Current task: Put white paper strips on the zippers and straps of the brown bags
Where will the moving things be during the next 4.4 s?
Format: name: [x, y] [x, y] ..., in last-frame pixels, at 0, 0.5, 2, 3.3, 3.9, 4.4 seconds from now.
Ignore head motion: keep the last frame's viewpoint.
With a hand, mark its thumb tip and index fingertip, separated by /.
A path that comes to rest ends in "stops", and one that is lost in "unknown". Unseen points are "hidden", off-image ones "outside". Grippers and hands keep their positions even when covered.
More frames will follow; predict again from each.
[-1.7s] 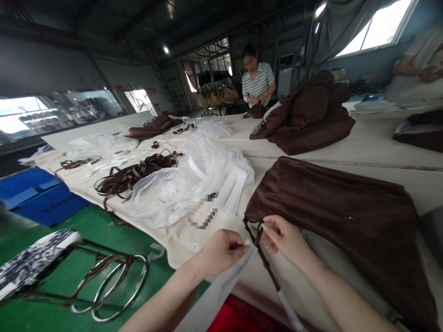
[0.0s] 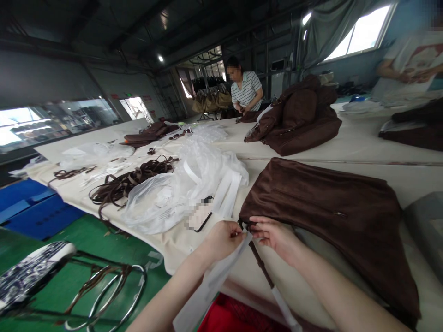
brown shoulder bag: [330, 206] [330, 205] [332, 206] [332, 205] [327, 205] [314, 202]
long white paper strip: [217, 277] [214, 279] [236, 272] [241, 304] [228, 259] [226, 272]
left hand: [245, 234]/[239, 244] [246, 236]/[241, 246] [249, 224]/[248, 230] [255, 235]/[257, 227] [252, 219]/[255, 231] [250, 238]/[249, 246]
right hand: [257, 226]/[250, 220] [254, 226]/[253, 222] [262, 213]/[249, 217] [257, 223]/[261, 234] [255, 219]/[260, 233] [254, 233]/[255, 244]

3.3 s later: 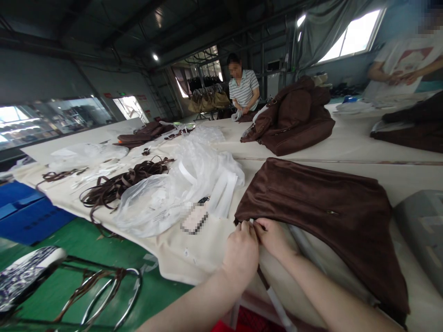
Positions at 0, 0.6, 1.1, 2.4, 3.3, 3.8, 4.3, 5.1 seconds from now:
brown shoulder bag: [325, 205] [321, 205] [309, 202] hidden [296, 201] [299, 204] [309, 207] [312, 211]
long white paper strip: [237, 306] [223, 261] [222, 274] hidden [222, 274] [220, 274] [224, 275] [220, 291]
left hand: [250, 236]/[253, 227] [247, 220]/[250, 232] [246, 239]/[245, 247] unknown
right hand: [252, 223]/[257, 235] [251, 220]/[255, 234] [250, 234]/[251, 244] outside [346, 239]/[342, 239] [241, 230]/[247, 243] [243, 236]/[244, 246] [244, 235]/[251, 248]

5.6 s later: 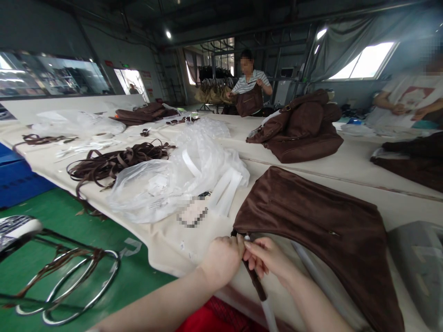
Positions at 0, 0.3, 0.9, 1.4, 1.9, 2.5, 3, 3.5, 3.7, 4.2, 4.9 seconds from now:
brown shoulder bag: [320, 222] [320, 223] [320, 222] [313, 221] [306, 223] [306, 201] [423, 221] outside outside [425, 130] [425, 130]
long white paper strip: [246, 240] [244, 242] [224, 297] [249, 283] [267, 279] [286, 268] [321, 202] hidden hidden hidden hidden
left hand: [238, 249]/[240, 248] [241, 249]/[241, 248] [241, 252]/[238, 253] [253, 259]/[258, 293] [238, 189]/[239, 198] [236, 192]/[238, 197] [235, 194]/[237, 199] [235, 194]/[237, 199] [236, 194]/[237, 199] [236, 195]/[238, 199] [239, 202]/[240, 205]
right hand: [245, 238]/[246, 259] [246, 242]/[249, 254] [244, 240]/[246, 253] [253, 239]/[250, 245] [264, 248]/[260, 248] [317, 209]/[307, 201] outside/[440, 179] unknown

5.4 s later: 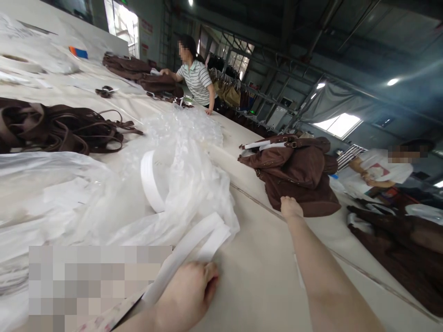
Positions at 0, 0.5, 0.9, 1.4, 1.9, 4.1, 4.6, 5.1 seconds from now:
brown shoulder bag: [305, 198] [317, 236] [333, 283] [329, 286] [374, 302] [264, 328] stops
right hand: [284, 204]/[281, 203] [319, 273]/[314, 269] outside [282, 271]/[297, 258] [369, 269]/[354, 263] outside outside outside

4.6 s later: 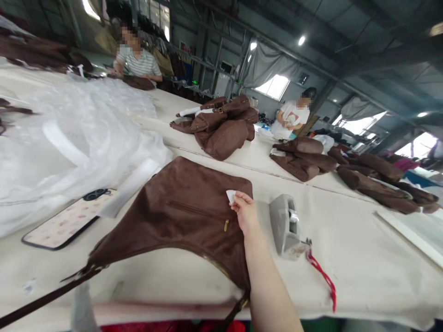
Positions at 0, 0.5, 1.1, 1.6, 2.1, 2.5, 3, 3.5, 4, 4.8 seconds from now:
small white paper piece: [231, 196] [232, 199] [219, 191] [212, 214] [204, 220] [209, 223] [210, 220] [211, 223] [212, 220] [207, 215]
right hand: [232, 197]/[234, 195] [236, 201]/[236, 198] [219, 226]/[224, 232] [222, 229]/[221, 234] [217, 220]/[216, 226] [216, 224]/[215, 230] [216, 228]/[214, 232] [215, 231]/[213, 237] [216, 223]/[212, 233] [208, 215]/[206, 224]

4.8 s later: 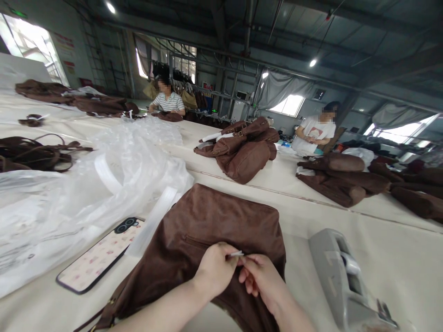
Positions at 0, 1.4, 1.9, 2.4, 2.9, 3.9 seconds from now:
small white paper piece: [237, 255] [242, 256] [240, 263] [240, 265] [237, 265] [242, 269]
left hand: [235, 258]/[242, 265] [248, 259]/[242, 266] [245, 269]/[237, 269] [237, 268]/[236, 274] [230, 268]/[236, 256] [237, 273]/[243, 276]
right hand: [239, 255]/[236, 267] [397, 308]/[390, 310] outside [342, 322]/[334, 322] [238, 268]/[239, 273] [245, 276]/[247, 279]

